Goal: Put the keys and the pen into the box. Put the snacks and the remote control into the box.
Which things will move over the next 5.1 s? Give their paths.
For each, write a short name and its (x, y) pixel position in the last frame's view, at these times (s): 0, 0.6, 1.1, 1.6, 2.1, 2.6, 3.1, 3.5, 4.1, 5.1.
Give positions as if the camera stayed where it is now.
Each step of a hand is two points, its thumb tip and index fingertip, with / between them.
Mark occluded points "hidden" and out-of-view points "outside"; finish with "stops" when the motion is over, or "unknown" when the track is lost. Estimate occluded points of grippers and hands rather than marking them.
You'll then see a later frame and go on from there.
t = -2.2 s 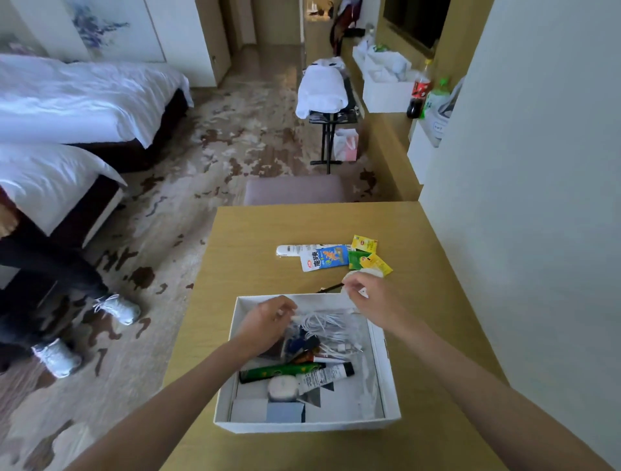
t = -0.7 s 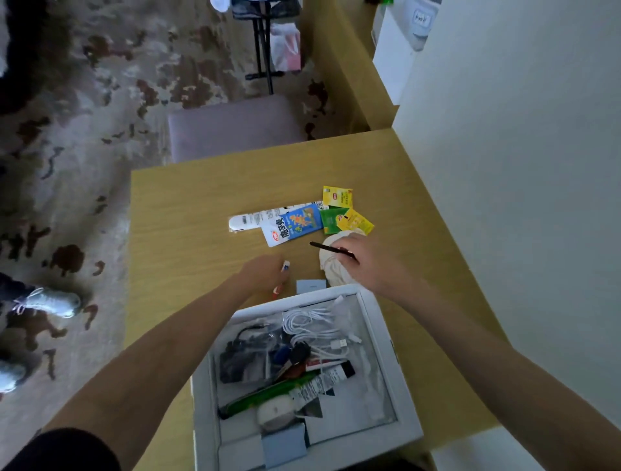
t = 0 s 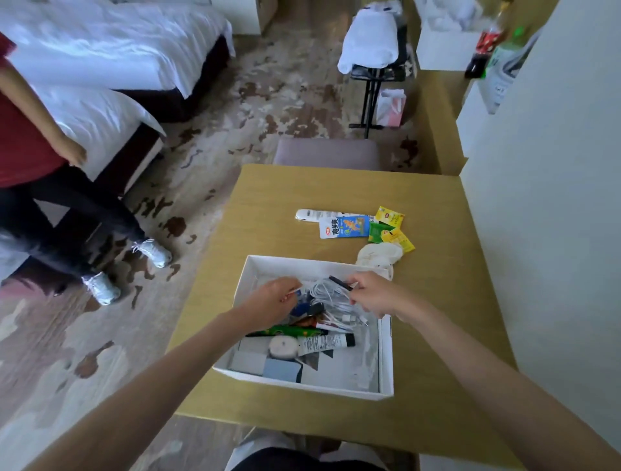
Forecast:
black pen: (341, 284) (350, 346) (329, 357) (318, 355) (339, 360) stops
small white tube with red cap: (294, 290) (343, 307) (339, 317) stops
blue and white snack packet: (344, 226) (344, 226) (344, 226) (344, 226) (344, 226) (344, 226) (350, 223) (339, 225) (310, 219) (280, 358)
green tea bag: (378, 231) (378, 231) (378, 231) (378, 231) (378, 231) (378, 231) (375, 230) (375, 230) (356, 229) (364, 318)
left hand: (295, 294)/(300, 288) (338, 307)/(352, 302) (297, 304)/(307, 304) (285, 296)/(291, 297) (305, 245)/(311, 250) (325, 229)/(329, 218) (341, 232)/(339, 214) (331, 226)/(329, 224) (299, 218)/(301, 214) (269, 342)/(283, 337)
right hand: (353, 293)/(342, 287) (368, 355)/(361, 356) (341, 358)/(331, 358) (333, 345)/(320, 339) (353, 264)/(351, 265) (361, 241)/(358, 237) (375, 239)/(374, 221) (375, 227)/(376, 220) (354, 217)/(352, 217) (362, 310)/(362, 311)

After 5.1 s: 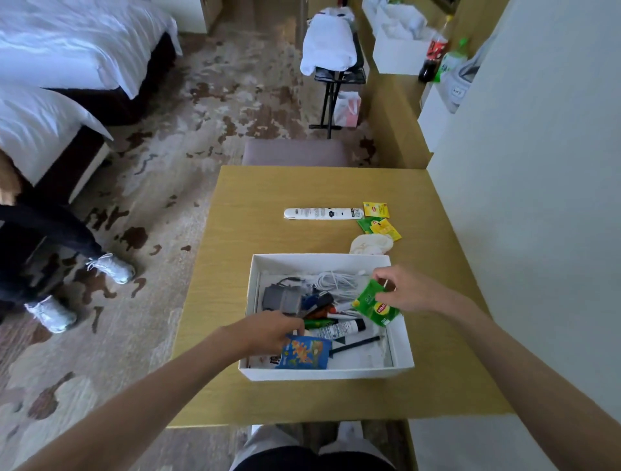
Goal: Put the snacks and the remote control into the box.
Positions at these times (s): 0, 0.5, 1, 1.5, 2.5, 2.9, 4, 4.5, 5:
blue and white snack packet: (301, 353) (290, 354) (308, 347) (300, 348) (311, 343) stops
green tea bag: (376, 303) (374, 354) (372, 357) (368, 358) (375, 355) stops
long white printed packet: (323, 214) (323, 214) (323, 214) (323, 214) (323, 214) (326, 216) (327, 232) (331, 303) (334, 321)
small light blue box: (340, 264) (340, 264) (340, 264) (340, 264) (340, 264) (341, 265) (367, 253) (367, 332) (360, 353)
left hand: (287, 338)/(299, 332) (294, 320)/(299, 317) (315, 343)/(323, 329) (329, 324)/(330, 322) (333, 220)/(333, 218) (325, 224)/(323, 206) (316, 255)/(313, 239) (318, 325)/(315, 297) (319, 366)/(316, 315)
right hand: (377, 295)/(377, 295) (379, 341)/(353, 333) (379, 340)/(360, 331) (374, 346)/(359, 336) (380, 227)/(377, 229) (349, 264)/(347, 255) (368, 257)/(363, 252) (376, 349)/(376, 328) (373, 357)/(372, 345)

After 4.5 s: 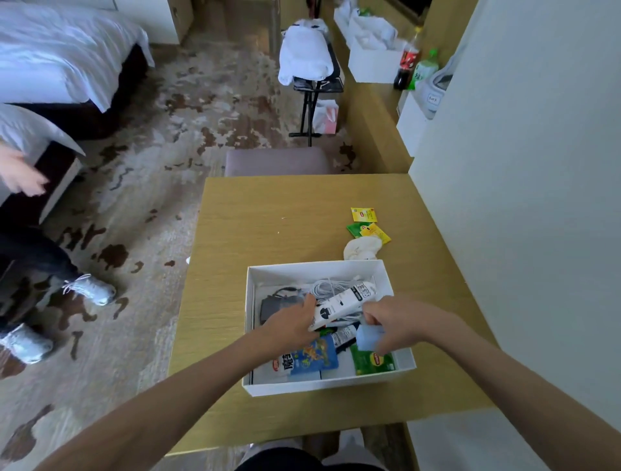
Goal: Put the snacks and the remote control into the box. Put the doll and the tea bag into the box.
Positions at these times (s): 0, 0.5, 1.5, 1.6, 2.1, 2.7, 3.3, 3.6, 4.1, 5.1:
long white printed packet: (330, 310) (331, 328) (324, 314) (323, 312) (323, 331) (331, 338) (317, 364) (333, 369) stops
small light blue box: (369, 336) (363, 358) (342, 366) (336, 370) (340, 368) (340, 368) hidden hidden hidden hidden
left hand: (319, 334)/(314, 306) (322, 375)/(315, 323) (315, 336)/(310, 310) (317, 335)/(310, 309) (315, 354)/(311, 326) (321, 369)/(327, 324) (306, 361)/(309, 358) (302, 361)/(305, 354) (305, 313)/(306, 314) (346, 232)/(345, 234)
right hand: (379, 353)/(378, 331) (376, 361)/(374, 349) (356, 365)/(342, 360) (349, 369)/(335, 362) (375, 356)/(366, 351) (356, 331)/(349, 322) (358, 354)/(354, 353) (349, 348)/(339, 350) (360, 300)/(350, 298) (374, 261)/(369, 245)

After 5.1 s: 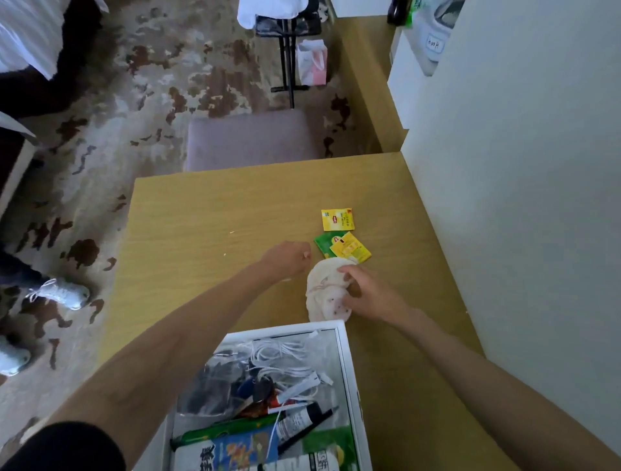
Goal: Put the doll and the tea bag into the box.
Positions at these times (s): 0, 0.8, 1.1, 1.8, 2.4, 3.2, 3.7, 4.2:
white patterned cloth doll piece: (333, 304) (356, 284) (367, 276) (371, 262) (285, 311) (244, 351) (235, 388) (175, 407)
plain white cloth piece: (328, 275) (376, 275) (398, 274) (440, 276) (245, 321) (227, 335) (217, 386) (151, 423)
left hand: (306, 258)/(308, 258) (325, 262)/(322, 261) (349, 280)/(357, 265) (376, 249)/(365, 255) (227, 310)/(249, 290) (223, 320)/(244, 306) (206, 363)/(233, 367) (158, 397)/(174, 397)
right hand: (343, 299)/(338, 273) (375, 284)/(370, 263) (395, 287)/(387, 272) (436, 289)/(421, 262) (273, 351)/(267, 284) (240, 369)/(233, 311) (221, 413)/(231, 346) (155, 438)/(175, 349)

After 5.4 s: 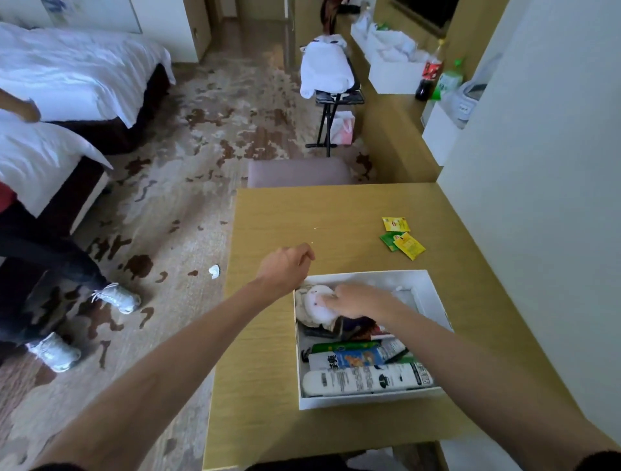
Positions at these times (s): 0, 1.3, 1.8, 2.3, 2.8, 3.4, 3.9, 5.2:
green tea bag: (389, 240) (394, 239) (401, 232) (415, 278) hidden hidden hidden hidden
yellow tea bag: (409, 246) (402, 254) (412, 244) (420, 259) (432, 322) (410, 355) (404, 351) (425, 369)
plain white cloth piece: (306, 310) hidden hidden hidden (323, 315) stops
left hand: (301, 255)/(311, 258) (394, 248)/(377, 236) (396, 247)/(391, 240) (411, 265)/(405, 261) (402, 329)/(395, 333) (375, 388)/(382, 365) (361, 382)/(375, 376) (367, 313)/(386, 303)
right hand: (319, 295)/(339, 306) (407, 255)/(416, 246) (422, 242)/(420, 246) (424, 254)/(423, 241) (442, 317)/(437, 315) (415, 341)/(407, 341) (407, 343)/(402, 335) (420, 308)/(419, 310)

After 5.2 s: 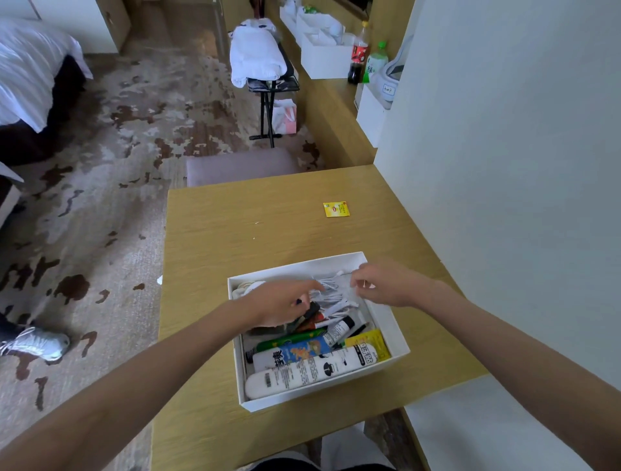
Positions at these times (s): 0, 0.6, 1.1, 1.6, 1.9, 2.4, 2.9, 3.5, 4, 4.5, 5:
yellow tea bag: (336, 209) (336, 209) (333, 213) (341, 229) (348, 244) (346, 249) (354, 231) (340, 271) (340, 277) (346, 279) (338, 284)
long white printed packet: (311, 370) (311, 370) (311, 370) (311, 370) (311, 370) (311, 370) (311, 370) (311, 370) (311, 370) (326, 310) (320, 311)
white open box: (312, 329) (312, 329) (312, 329) (312, 329) (309, 334) (310, 338) (310, 332) (302, 287) (307, 282) stops
left hand: (305, 301)/(323, 288) (314, 218)/(320, 220) (306, 232)/(309, 235) (318, 253)/(313, 262) (307, 268)/(306, 264) (305, 268)/(302, 266) (304, 263)/(302, 259) (296, 233)/(292, 227) (308, 258)/(310, 252) (314, 317)/(315, 300) (301, 314)/(315, 300)
right hand: (356, 288)/(356, 290) (359, 217)/(358, 218) (334, 221)/(338, 205) (346, 237)/(350, 226) (354, 261)/(361, 255) (346, 258)/(355, 249) (359, 227)/(355, 233) (356, 259)/(354, 265) (349, 263)/(335, 265) (349, 261)/(338, 266) (348, 269)/(329, 270)

